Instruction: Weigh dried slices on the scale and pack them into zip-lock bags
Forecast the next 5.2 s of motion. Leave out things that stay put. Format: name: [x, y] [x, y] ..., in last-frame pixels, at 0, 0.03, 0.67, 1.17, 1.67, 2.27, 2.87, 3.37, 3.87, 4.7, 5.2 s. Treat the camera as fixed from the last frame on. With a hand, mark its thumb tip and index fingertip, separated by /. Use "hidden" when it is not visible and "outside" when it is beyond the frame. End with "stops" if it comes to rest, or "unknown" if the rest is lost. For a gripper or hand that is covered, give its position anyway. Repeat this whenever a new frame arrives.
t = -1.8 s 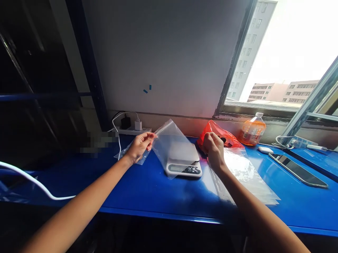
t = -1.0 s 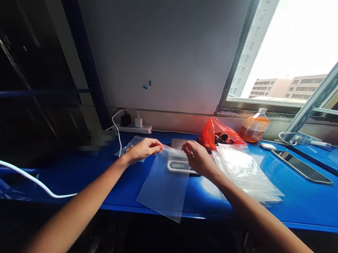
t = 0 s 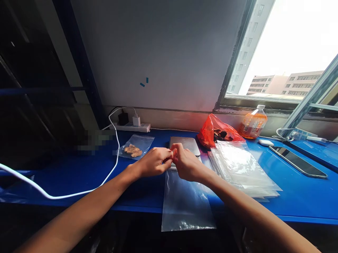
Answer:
clear zip-lock bag: [186, 198] [187, 197] [166, 159] [177, 173] [240, 156] hidden hidden hidden hidden hidden hidden
clear zip-lock bag: [135, 148] [135, 148] [135, 148] [135, 148] [135, 148] [136, 151] [136, 164] [159, 174] [160, 178] [163, 124] [231, 124]
left hand: [172, 161]/[167, 166] [172, 161]/[167, 166] [146, 137]/[143, 143] [161, 145]/[159, 148] [148, 143]/[146, 138] [148, 140]/[149, 137] [155, 150]/[157, 152] [177, 154]/[177, 156] [172, 153]/[174, 153] [152, 119]/[151, 121] [172, 146]/[173, 138]
right hand: [178, 163]/[170, 153] [178, 162]/[171, 152] [199, 137]/[197, 133] [187, 143]/[187, 146] [249, 136]/[248, 143] [203, 135]/[202, 130] [169, 155]/[167, 151] [180, 157]/[181, 149] [175, 153]/[181, 158] [184, 140]/[177, 145] [242, 136]/[237, 135]

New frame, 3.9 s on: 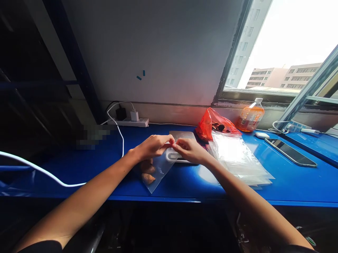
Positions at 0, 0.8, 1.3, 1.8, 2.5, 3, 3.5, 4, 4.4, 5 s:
clear zip-lock bag: [157, 167] [156, 113] [227, 116] [220, 109] [227, 98] [200, 115] [185, 120] [188, 174] [195, 182] [186, 169]
left hand: [170, 146]/[172, 147] [149, 113]/[148, 115] [170, 139]/[171, 131] [167, 147]/[173, 135] [170, 146]/[174, 139] [172, 128]/[179, 136] [161, 126]/[165, 134] [173, 147]/[168, 153] [178, 151]/[174, 157] [168, 146]/[165, 154]
right hand: [173, 147]/[179, 151] [181, 133]/[175, 139] [238, 128]/[233, 127] [230, 106]/[230, 109] [245, 88]/[237, 93] [221, 114]/[216, 119] [209, 134]/[210, 142] [191, 140]/[188, 134] [183, 151]/[174, 142] [204, 134]/[200, 129]

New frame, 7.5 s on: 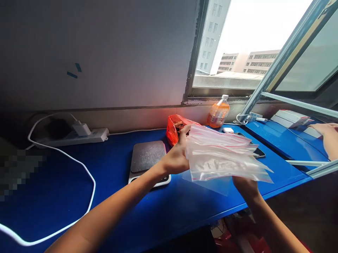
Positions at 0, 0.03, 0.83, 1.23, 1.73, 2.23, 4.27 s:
stack of clear zip-lock bags: [224, 156] [221, 154] [201, 157] [212, 154] [220, 168] [222, 167] [199, 172]
left hand: [211, 169]/[200, 124] [209, 168]/[199, 126] [199, 138]/[191, 123] [202, 159]/[190, 116] [208, 161]/[200, 144] [212, 172]/[198, 153] [189, 151]/[192, 153]

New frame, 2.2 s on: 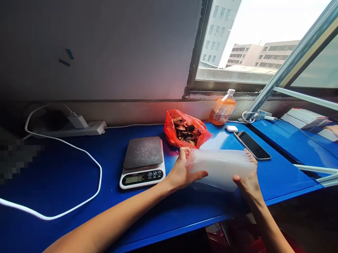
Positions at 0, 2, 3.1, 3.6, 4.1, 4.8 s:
stack of clear zip-lock bags: [221, 169] [195, 172] [198, 173] [193, 171] [196, 174] [196, 174]
left hand: [209, 174]/[195, 152] [187, 150]/[190, 151] [186, 169]/[180, 150] [173, 161]/[175, 153] [110, 181]/[129, 162] [139, 175]/[146, 173]
right hand: [233, 173]/[246, 150] [224, 153]/[226, 149] [232, 169]/[212, 155] [218, 154]/[200, 149] [184, 125]/[178, 122] [204, 121]/[206, 116]

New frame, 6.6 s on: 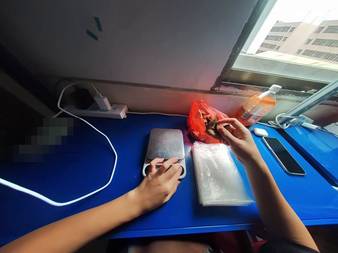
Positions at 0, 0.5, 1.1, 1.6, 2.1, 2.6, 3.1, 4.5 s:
handful of brown dried slices: [213, 127] [195, 135] [170, 146] [168, 140] stops
left hand: [178, 179]/[183, 173] [174, 175]/[180, 166] [147, 143]/[150, 140] [142, 140]/[146, 137] [135, 134]/[139, 135] [138, 137]/[142, 139] stops
right hand: [218, 129]/[218, 125] [195, 136]/[196, 128] [167, 143]/[170, 149] [182, 134]/[180, 135] [177, 144]/[177, 138] [181, 146]/[182, 144] [178, 149]/[178, 150] [212, 147]/[210, 146]

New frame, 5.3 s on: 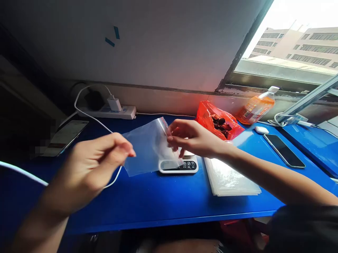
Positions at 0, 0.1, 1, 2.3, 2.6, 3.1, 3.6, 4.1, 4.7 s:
handful of brown dried slices: [179, 137] [179, 137] [179, 137] [179, 137] [176, 136] [177, 135] [165, 142] [157, 148] [151, 149]
clear zip-lock bag: [149, 147] [138, 146] [140, 149] [142, 147] [144, 148] [144, 146] [142, 146] [145, 151] [149, 151]
right hand: [166, 142]/[168, 140] [157, 146]/[158, 142] [155, 148]/[152, 140] [183, 149]/[176, 128] [181, 142]/[177, 139] [183, 139]/[178, 136] [175, 147]/[167, 146] [161, 149]/[154, 151] [166, 144]/[165, 148]

